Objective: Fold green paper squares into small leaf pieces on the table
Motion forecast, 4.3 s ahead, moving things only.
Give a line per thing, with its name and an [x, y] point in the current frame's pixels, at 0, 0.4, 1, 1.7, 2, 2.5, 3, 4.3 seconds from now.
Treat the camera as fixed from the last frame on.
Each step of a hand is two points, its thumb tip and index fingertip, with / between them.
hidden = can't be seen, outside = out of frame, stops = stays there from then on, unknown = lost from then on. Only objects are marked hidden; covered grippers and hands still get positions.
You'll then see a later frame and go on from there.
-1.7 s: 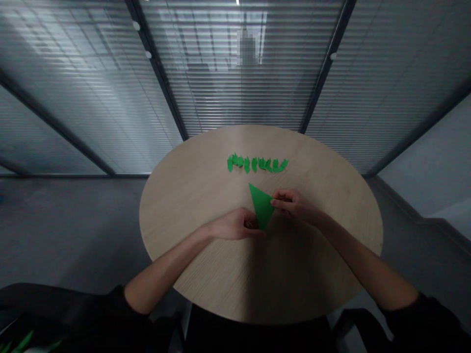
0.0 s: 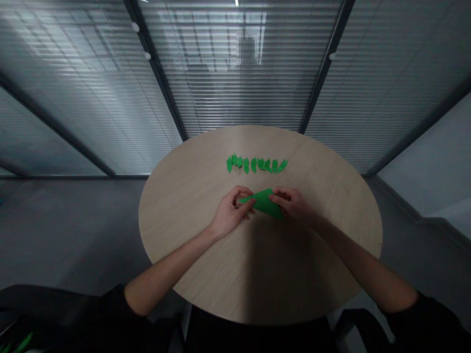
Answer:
left hand: [258, 200]/[251, 197] [259, 202]/[252, 196] [261, 202]/[255, 198] [261, 202]/[259, 204] [258, 197]/[255, 198] [260, 206]/[253, 197] [263, 210]/[252, 197] [251, 194]/[248, 191]
right hand: [267, 196]/[272, 202] [266, 199]/[271, 204] [267, 197]/[271, 201] [266, 199]/[267, 201] [267, 199]/[266, 201] [267, 196]/[269, 201] [264, 202]/[267, 202] [272, 193]/[272, 188]

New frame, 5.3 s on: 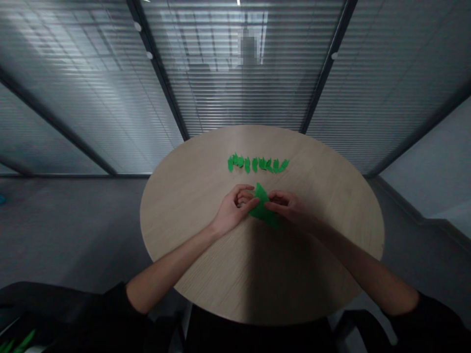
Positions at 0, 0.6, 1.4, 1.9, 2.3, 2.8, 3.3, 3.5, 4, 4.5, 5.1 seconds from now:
green folded paper square: [262, 205] [262, 201] [261, 196] [261, 194] [262, 195] [262, 196] [262, 193] [262, 193] [264, 194] [263, 199] [261, 203]
left hand: [261, 202]/[254, 191] [259, 200]/[257, 196] [259, 200]/[254, 200] [255, 208]/[256, 201] [259, 211]/[261, 200] [261, 213]/[262, 203] [261, 206]/[261, 205] [261, 206]/[259, 207] [262, 205]/[252, 205] [262, 201]/[258, 201] [264, 201]/[260, 204]
right hand: [264, 206]/[264, 205] [266, 200]/[267, 198] [265, 205]/[269, 198] [271, 198]/[273, 195] [271, 204]/[268, 201] [270, 207]/[265, 196] [268, 204]/[269, 202] [267, 206]/[269, 203] [266, 204]/[272, 201] [263, 205]/[265, 207] [264, 204]/[269, 215]

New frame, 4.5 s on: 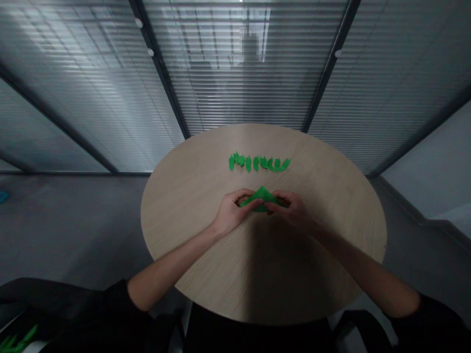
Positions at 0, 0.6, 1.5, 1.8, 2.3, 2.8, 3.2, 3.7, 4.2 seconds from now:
green folded paper square: [263, 198] [262, 203] [263, 207] stops

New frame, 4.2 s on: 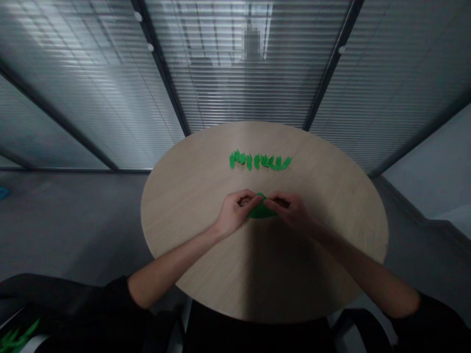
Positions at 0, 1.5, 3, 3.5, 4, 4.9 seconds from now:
green folded paper square: [263, 208] [259, 200] [265, 211] [266, 206] [272, 199] [275, 194]
left hand: [265, 198]/[261, 204] [252, 192]/[250, 197] [265, 201]/[261, 208] [268, 212]/[262, 217] [263, 203]/[257, 211] [258, 196]/[253, 201]
right hand: [263, 203]/[264, 208] [276, 200]/[281, 202] [265, 202]/[266, 207] [269, 199]/[271, 205] [274, 191]/[277, 198] [278, 186]/[282, 193]

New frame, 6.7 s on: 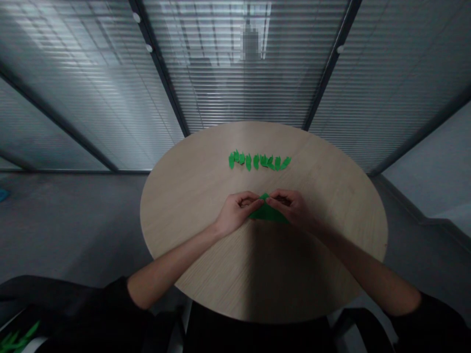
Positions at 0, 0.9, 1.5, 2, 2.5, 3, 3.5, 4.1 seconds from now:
left hand: [267, 202]/[262, 207] [266, 201]/[263, 206] [262, 202]/[265, 195] [264, 205]/[268, 198] [266, 206]/[269, 200] [261, 210]/[264, 204] [278, 238]/[272, 220] [277, 239]/[270, 223]

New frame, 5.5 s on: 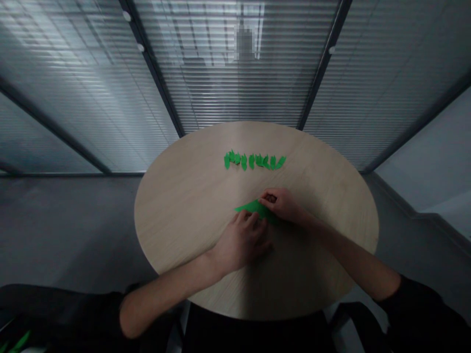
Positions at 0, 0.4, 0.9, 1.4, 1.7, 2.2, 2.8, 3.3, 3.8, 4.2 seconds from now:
left hand: [270, 244]/[266, 224] [270, 245]/[262, 227] [272, 249]/[264, 224] [277, 256]/[272, 226] [280, 261]/[276, 229] [284, 265]/[276, 230] [272, 254]/[262, 223] [272, 259]/[263, 223] [264, 243]/[251, 219] [261, 242]/[251, 216]

